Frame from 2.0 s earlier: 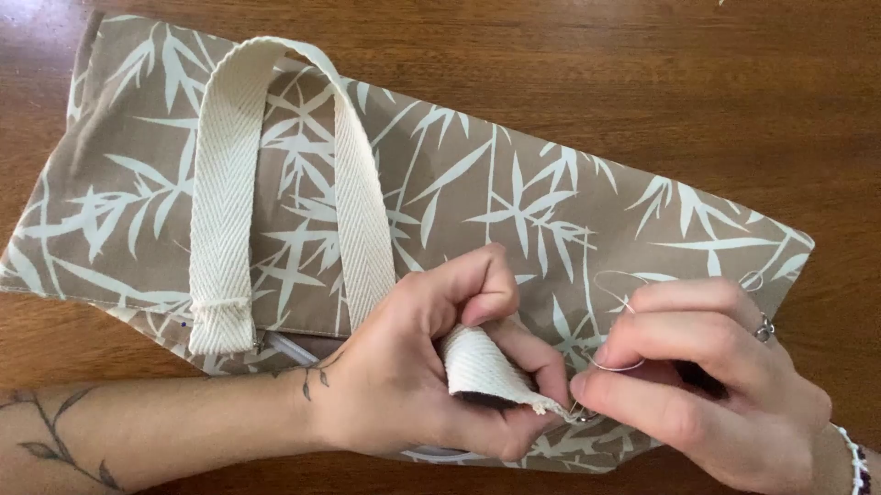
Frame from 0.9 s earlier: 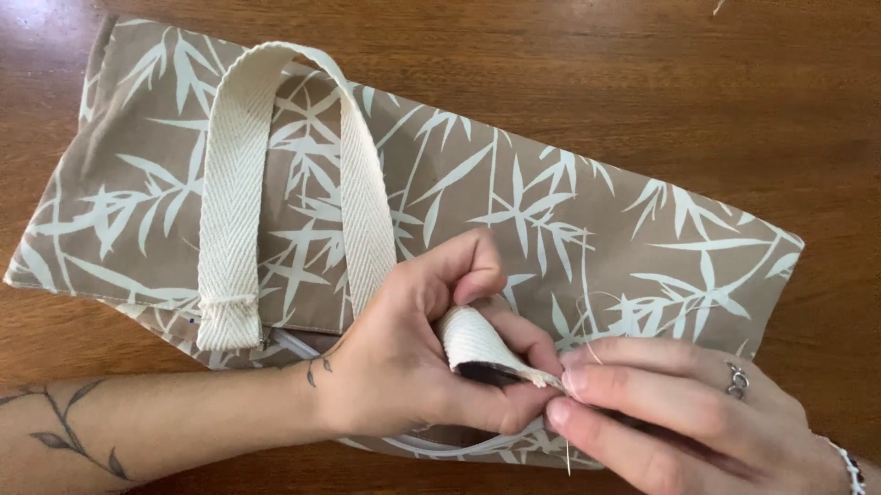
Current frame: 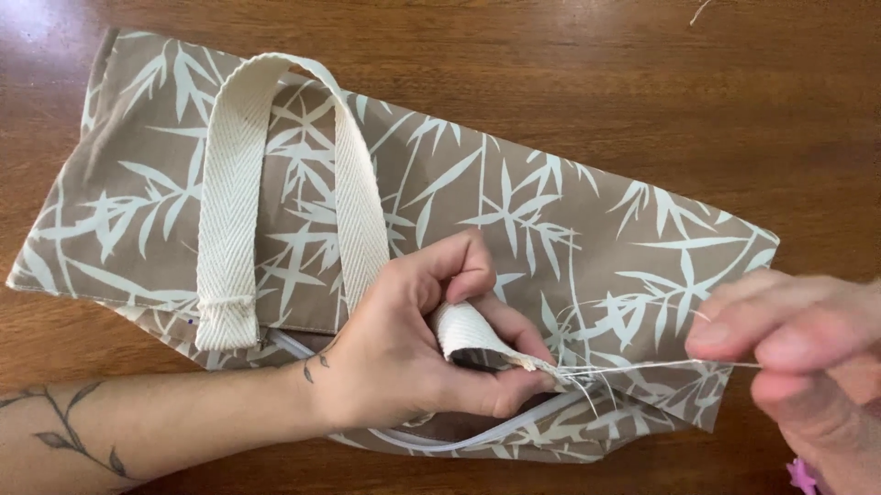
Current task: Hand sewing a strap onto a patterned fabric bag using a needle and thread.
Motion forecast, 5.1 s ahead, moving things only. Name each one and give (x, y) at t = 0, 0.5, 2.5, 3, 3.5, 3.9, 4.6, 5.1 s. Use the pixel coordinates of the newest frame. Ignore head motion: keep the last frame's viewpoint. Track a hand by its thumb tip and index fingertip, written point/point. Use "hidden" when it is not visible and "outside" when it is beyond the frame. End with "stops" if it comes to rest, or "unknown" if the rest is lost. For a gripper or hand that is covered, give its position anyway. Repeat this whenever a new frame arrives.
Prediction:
length of white thread: (661, 364) (719, 339) (696, 229) (777, 193) (634, 303) (624, 321) (711, 315) (765, 307)
left hand: (541, 391)/(453, 307) (535, 387)/(451, 306) (535, 378)/(456, 306) (533, 373)/(457, 302) (533, 373)/(458, 303) (540, 368)/(451, 301) (538, 366)/(457, 300) (542, 358)/(453, 295)
right hand: (784, 382)/(776, 357) (804, 321)/(807, 322) outside outside (653, 268)/(630, 221) (662, 301)/(659, 311) outside outside

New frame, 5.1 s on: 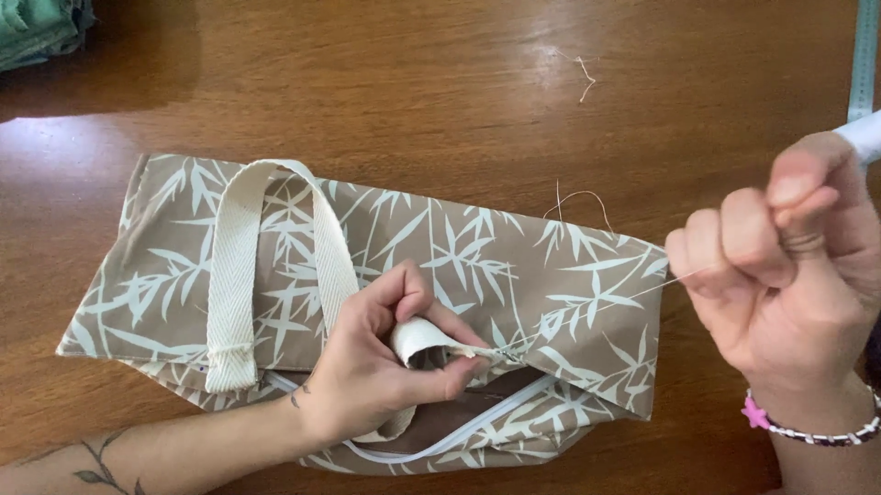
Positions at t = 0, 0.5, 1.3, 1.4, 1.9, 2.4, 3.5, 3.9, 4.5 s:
sewing needle: (559, 201) (559, 201) (530, 292) (526, 305) (504, 374) (504, 381) (505, 374) (507, 375) hidden
length of white thread: (613, 302) (593, 208) (619, 227) (607, 247) (593, 251) (592, 267) stops
left hand: (478, 368)/(402, 325) (475, 399)/(396, 379) (468, 391)/(392, 369) (465, 389)/(392, 367) (466, 358)/(393, 328) (467, 357)/(392, 325) (466, 361)/(393, 328) (467, 369)/(392, 340) (450, 345)/(390, 375)
right hand: (809, 200)/(773, 212) (596, 204)/(606, 201) (545, 320)/(534, 271) (525, 374)/(517, 351) (494, 364)/(510, 379) (494, 367)/(510, 378) (493, 359)/(512, 370) (500, 369)/(515, 373) (520, 402)/(509, 345)

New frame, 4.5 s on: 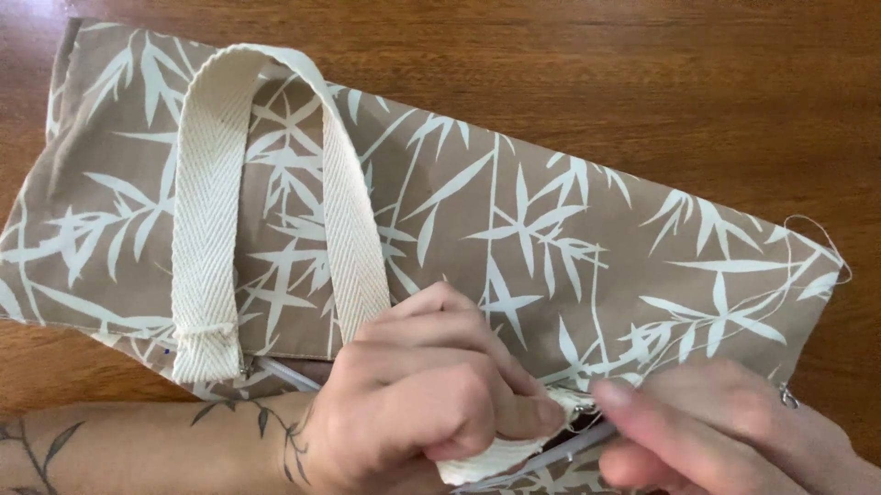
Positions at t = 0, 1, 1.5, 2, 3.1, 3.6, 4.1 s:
cream woven strap: (354, 234) (349, 239) (351, 241) (351, 243) (352, 246) (347, 246) (347, 255)
length of white thread: (778, 289) (763, 298) (759, 302) (755, 303) (757, 305) (764, 305) (769, 305)
left hand: (544, 428)/(435, 454) (540, 455)/(534, 466) (497, 486)/(521, 466) (494, 481)/(523, 470) (510, 473)/(518, 472) (535, 472)/(582, 429) outside/(560, 480)
right hand: (601, 453)/(603, 383) (618, 449)/(665, 430) (593, 413)/(596, 445) (582, 419)/(583, 437) (595, 405)/(584, 453) unknown

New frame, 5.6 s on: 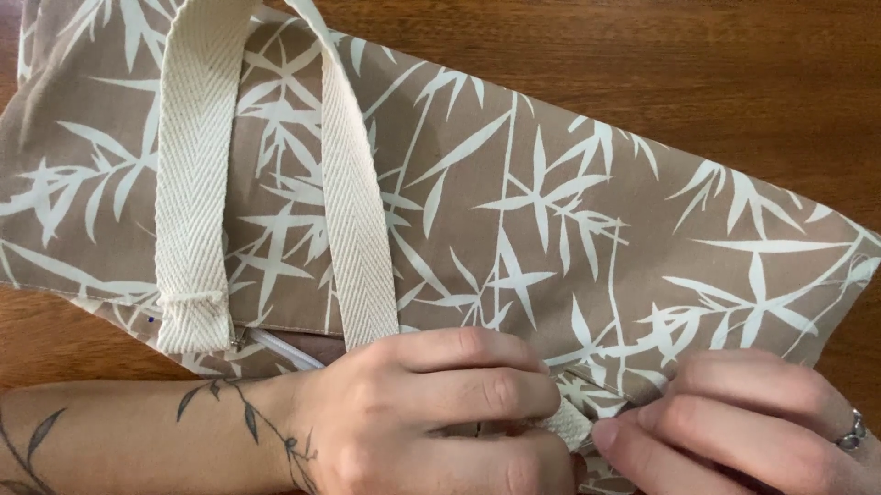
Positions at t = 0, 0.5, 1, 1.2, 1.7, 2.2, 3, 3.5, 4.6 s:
sewing needle: hidden (586, 448) (609, 455) (618, 458) (619, 450) (620, 442) (624, 406) hidden (684, 223)
length of white thread: (812, 289) (811, 289) (813, 290) (805, 291) (810, 293) (811, 286) (813, 300) (599, 393) (611, 403)
left hand: outside/(560, 465) outside/(554, 466) outside/(531, 472) outside/(538, 467) outside/(536, 462) (523, 464)/(587, 416) (596, 423)/(613, 401) (572, 399)/(585, 389) (574, 386)/(573, 379)
right hand: (614, 405)/(585, 425) (602, 424)/(591, 436) (615, 447)/(585, 450) (634, 427)/(621, 454) (623, 440)/(579, 441) (640, 421)/(630, 429) (651, 393)/(638, 398) (684, 390)/(647, 338) (643, 431)/(648, 416)

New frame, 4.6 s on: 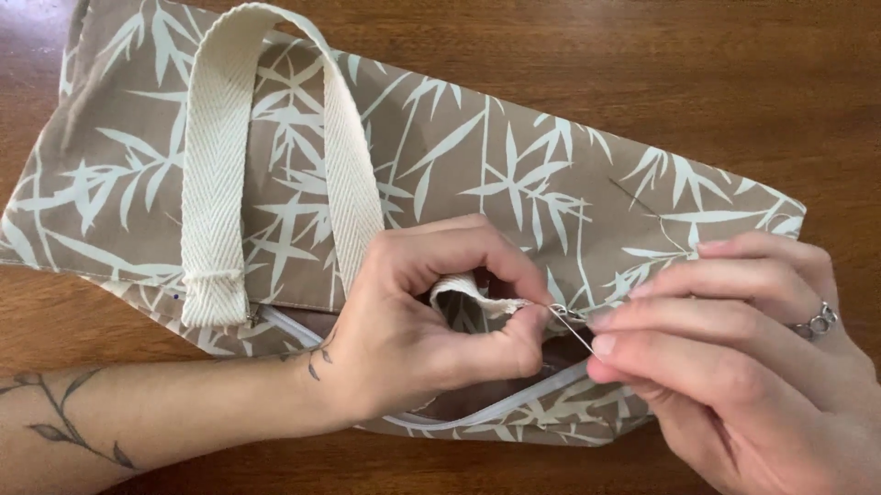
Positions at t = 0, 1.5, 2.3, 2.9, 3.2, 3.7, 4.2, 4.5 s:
cream woven strap: (352, 199) (355, 202) (356, 212) (367, 212) (367, 216) (380, 216) (376, 177) (376, 177)
sewing needle: (633, 198) (633, 198) (633, 198) (633, 198) (633, 198) (794, 159) hidden hidden
length of white thread: (575, 334) (671, 310) (627, 306) (606, 352) (597, 366) (706, 279) (792, 301) (733, 240)
left hand: (545, 322)/(542, 313) (557, 347)/(555, 333) (570, 357)/(565, 327) (581, 369)/(579, 357) (584, 376)/(582, 358) (613, 422)/(609, 408) (862, 151)/(795, 148) (587, 107)/(383, 146)
right hand: (602, 353)/(604, 340) (709, 292)/(725, 288) (652, 283)/(651, 286) (684, 286)/(676, 290) (679, 300)/(668, 303) outside outside/(869, 101) outside

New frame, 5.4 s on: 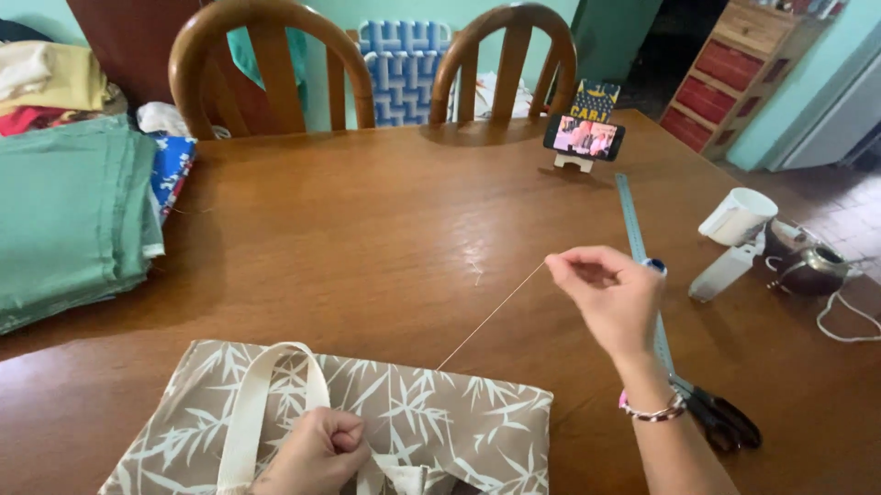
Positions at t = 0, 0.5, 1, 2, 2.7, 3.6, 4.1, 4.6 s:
cream woven strap: (317, 392) (317, 392) (317, 392) (325, 416) stops
sewing needle: (546, 263) hidden hidden (429, 463) (430, 473) (423, 468) (424, 466) (422, 477)
length of white thread: (493, 313) (557, 313) (519, 344) (442, 331) (453, 336) stops
left hand: (355, 448)/(327, 443) (412, 332)/(383, 358) outside/(427, 420) (413, 485)/(409, 487) (409, 477)/(411, 480) (405, 468)/(404, 473) (402, 453)/(404, 452) (399, 455)/(403, 453)
right hand: (553, 258)/(560, 259) (679, 235)/(684, 230) (580, 262)/(570, 262) (421, 405)/(414, 427) (427, 415)/(415, 430) (417, 417)/(410, 434) stops

